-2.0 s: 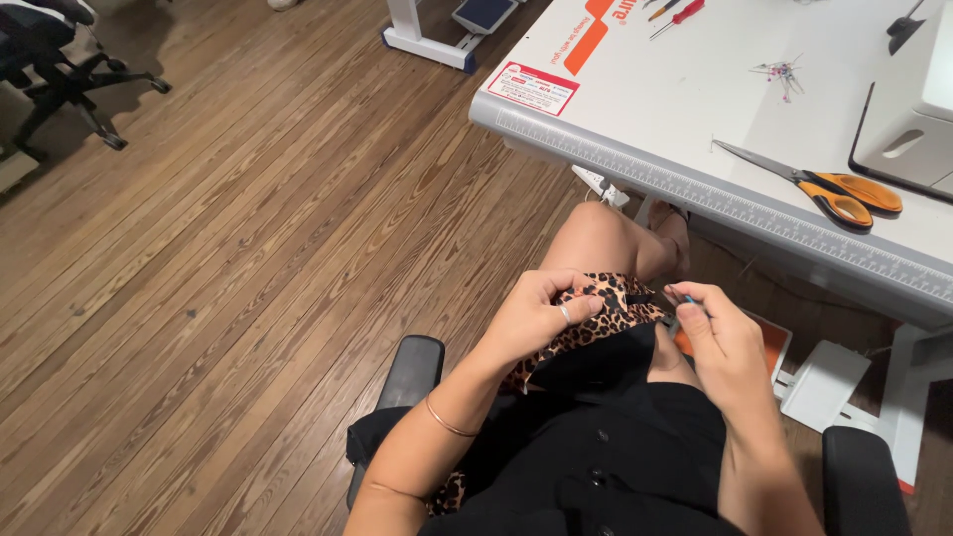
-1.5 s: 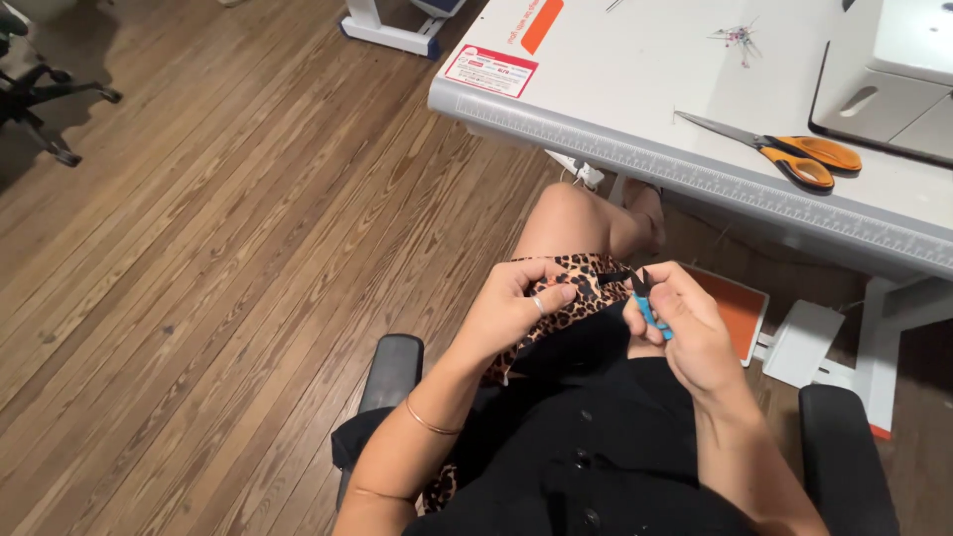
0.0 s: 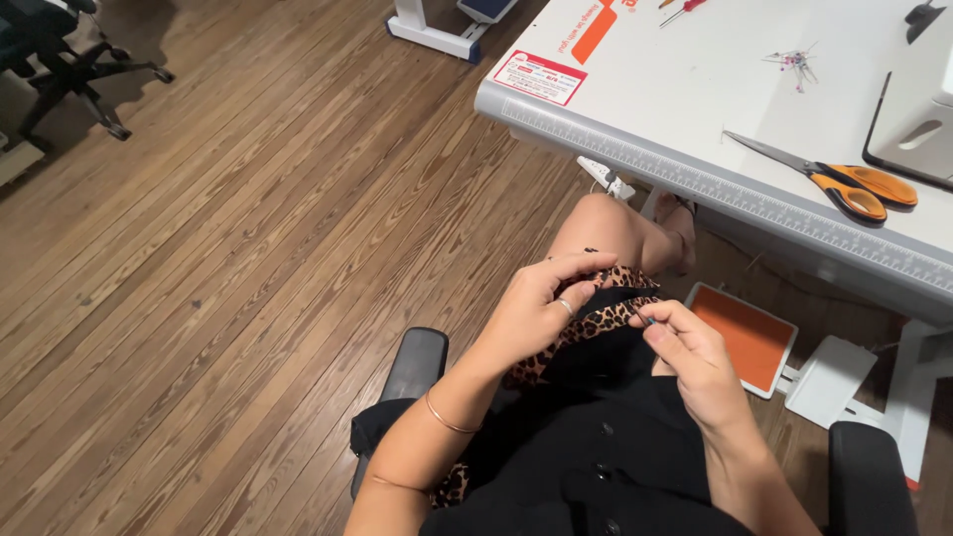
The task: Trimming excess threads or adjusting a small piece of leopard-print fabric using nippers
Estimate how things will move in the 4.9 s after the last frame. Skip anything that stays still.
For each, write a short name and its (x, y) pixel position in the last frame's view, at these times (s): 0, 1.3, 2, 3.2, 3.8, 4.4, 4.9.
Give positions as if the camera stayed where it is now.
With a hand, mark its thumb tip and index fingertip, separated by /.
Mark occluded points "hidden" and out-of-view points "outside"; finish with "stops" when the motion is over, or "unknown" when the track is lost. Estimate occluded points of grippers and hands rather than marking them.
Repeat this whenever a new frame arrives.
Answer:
blue thread nippers: (652, 323) (661, 331) (700, 349) (676, 328) (674, 310) (664, 305) (663, 304)
left hand: (594, 284)/(616, 258) (611, 300)/(607, 297) (617, 311)/(612, 306) (614, 297)/(610, 297) (610, 301)/(610, 297) (616, 307)/(621, 299) (614, 305)/(620, 297)
right hand: (654, 327)/(633, 318) (643, 336)/(642, 311) (663, 315)/(647, 321) (653, 322)/(646, 312) (642, 298)/(653, 296) (632, 292)/(651, 294) (633, 297)/(648, 302)

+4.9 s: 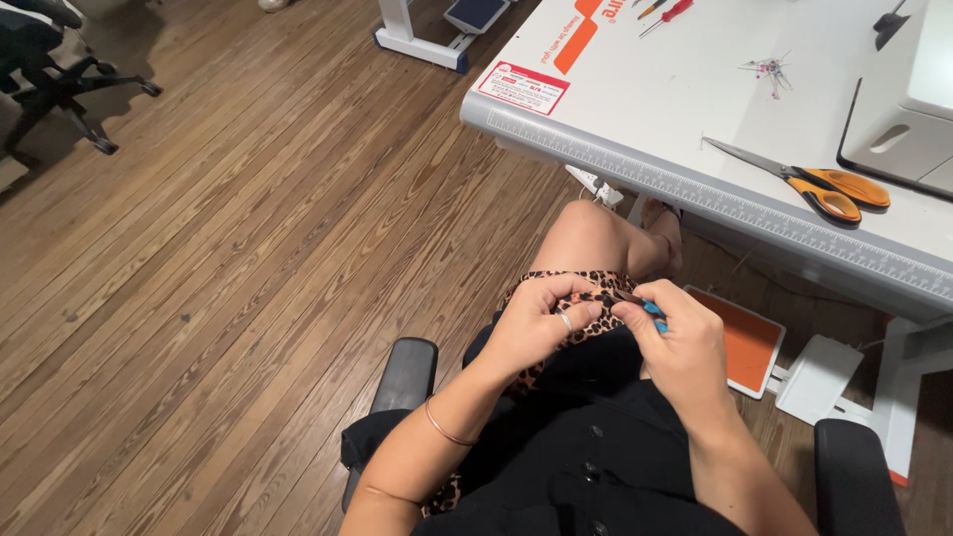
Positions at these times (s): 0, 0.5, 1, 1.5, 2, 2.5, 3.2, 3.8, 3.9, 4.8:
blue thread nippers: (646, 307) (650, 308) (650, 308) (649, 309) (621, 326) (654, 323) (634, 369) (659, 365) (657, 349) (819, 331)
left hand: (599, 309)/(605, 301) (600, 313)/(607, 298) (601, 311)/(609, 297) (602, 311)/(609, 301) (605, 315)/(607, 315) (594, 320)/(590, 327) (588, 348)/(575, 349) (599, 372)/(596, 374) (601, 370)/(587, 363) (574, 287)/(562, 312)
right hand: (617, 301)/(632, 306) (618, 299)/(637, 304) (619, 299)/(637, 304) (617, 304)/(633, 306) (625, 300)/(615, 309) (620, 315)/(619, 293) (612, 364)/(607, 371) (633, 359)/(631, 381) (634, 345)/(628, 358) (797, 322)/(772, 311)

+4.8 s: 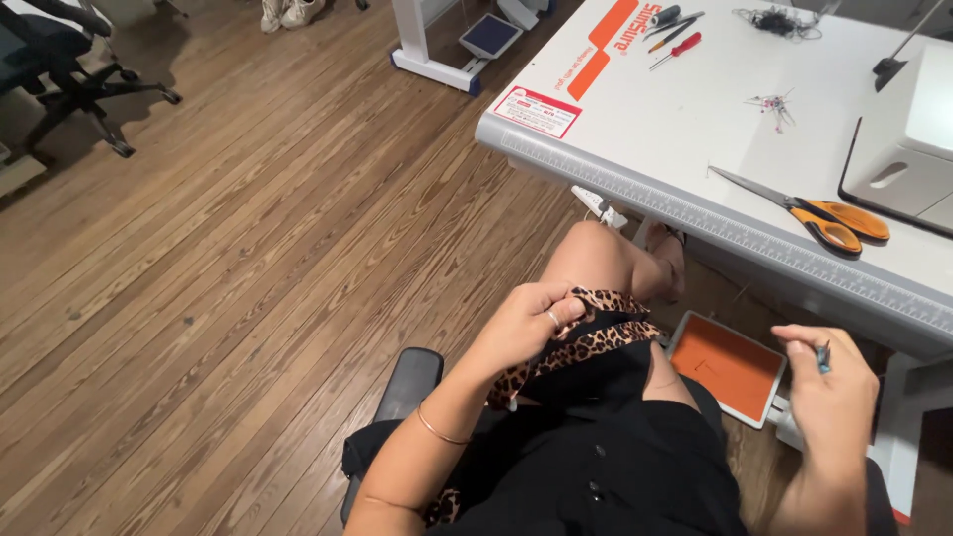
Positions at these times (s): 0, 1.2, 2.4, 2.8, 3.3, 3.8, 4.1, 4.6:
black garment with leopard-print trim: (581, 350) (616, 341) (606, 336) (616, 339) stops
blue thread nippers: (822, 357) (684, 376) (667, 383) (686, 368) (682, 367) (684, 356) (730, 345) (675, 370)
left hand: (584, 302)/(571, 326) (635, 388)/(600, 376) (623, 373)/(624, 375) (625, 363)/(613, 373) (617, 339)/(612, 348) (621, 338)/(611, 349) (622, 340)/(613, 345) (630, 352)/(632, 350)
right hand: (801, 347)/(776, 336) (648, 359)/(642, 372) (636, 357)/(628, 377) (663, 347)/(650, 374) (648, 349)/(644, 343) (648, 342)/(646, 313) (702, 315)/(694, 308) (647, 333)/(644, 333)

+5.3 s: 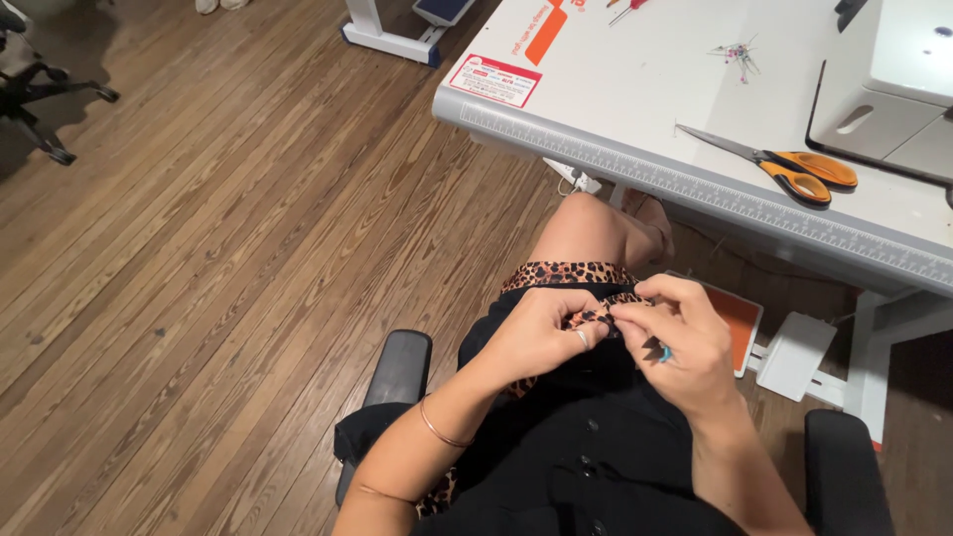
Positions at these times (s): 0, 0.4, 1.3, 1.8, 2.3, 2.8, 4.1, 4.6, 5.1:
black garment with leopard-print trim: (590, 322) (589, 325) (583, 339) (569, 324) (588, 323) (582, 321) (587, 327) (596, 340) (600, 341)
blue thread nippers: (660, 351) (706, 327) (641, 372) (806, 325) (663, 358) (740, 311) (667, 327) (686, 380) (691, 398)
left hand: (606, 329)/(603, 329) (599, 334)/(595, 335) (592, 336)/(586, 349) (563, 310)/(560, 322) (596, 327)/(592, 329) (595, 326)/(587, 336) (599, 335)/(595, 329) (611, 344)/(607, 339) (606, 340)/(603, 343)
right hand: (622, 314)/(615, 311) (687, 305)/(683, 309) (609, 350)/(595, 363) (780, 304)/(762, 298) (624, 313)/(615, 314) (733, 287)/(715, 287) (624, 310)/(626, 333) (612, 376)/(623, 355) (637, 350)/(625, 350)

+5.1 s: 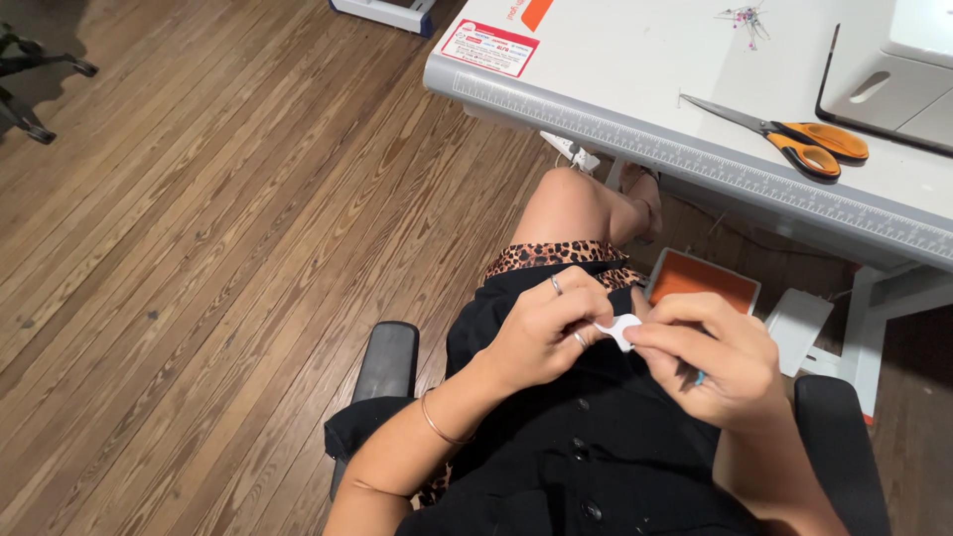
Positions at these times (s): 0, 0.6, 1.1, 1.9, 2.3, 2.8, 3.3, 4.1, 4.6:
black garment with leopard-print trim: (603, 322) (577, 321) (598, 304) (601, 305) (596, 306) (576, 309) (575, 302) (581, 308) (570, 313)
blue thread nippers: (697, 380) (783, 300) (704, 287) (721, 275) (692, 268) (642, 297) (638, 300) (659, 300) (664, 282)
left hand: (610, 321)/(606, 323) (603, 302)/(598, 288) (609, 333)/(615, 318) (608, 328)/(614, 317) (611, 322)/(612, 320) (587, 307)/(589, 323) (586, 324)/(568, 339) (597, 328)/(592, 332) (580, 322)/(585, 315)
right hand: (642, 331)/(629, 331) (748, 267)/(733, 289) (665, 267)/(660, 282) (685, 250)/(680, 262) (657, 248)/(661, 259) (655, 312)/(594, 282) (599, 278)/(601, 287) (640, 263)/(650, 267) (623, 255)/(634, 261)

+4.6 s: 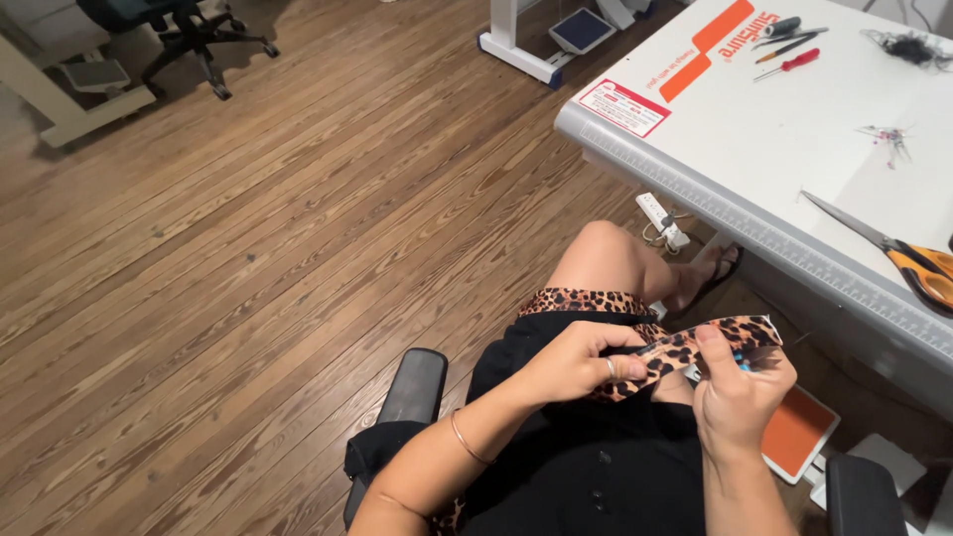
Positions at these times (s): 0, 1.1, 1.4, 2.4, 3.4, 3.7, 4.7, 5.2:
black garment with leopard-print trim: (637, 362) (647, 356) (653, 361) (641, 366) (616, 360) (620, 369) (644, 368) (646, 374)
blue thread nippers: (740, 363) (760, 381) (734, 396) (755, 382) (663, 361) (693, 388) (756, 422) (743, 401)
left hand: (647, 371)/(653, 367) (655, 365)/(662, 368) (666, 377)/(666, 379) (660, 380)/(651, 393) (623, 365)/(619, 375) (630, 381)/(614, 389) (659, 380)/(666, 395) (669, 392)/(667, 393)
right hand: (705, 326)/(714, 334) (707, 345)/(711, 330) (687, 357)/(676, 355) (736, 364)/(725, 370) (640, 370)/(609, 335) (655, 395)/(666, 417) (710, 379)/(700, 372) (721, 377)/(708, 385)

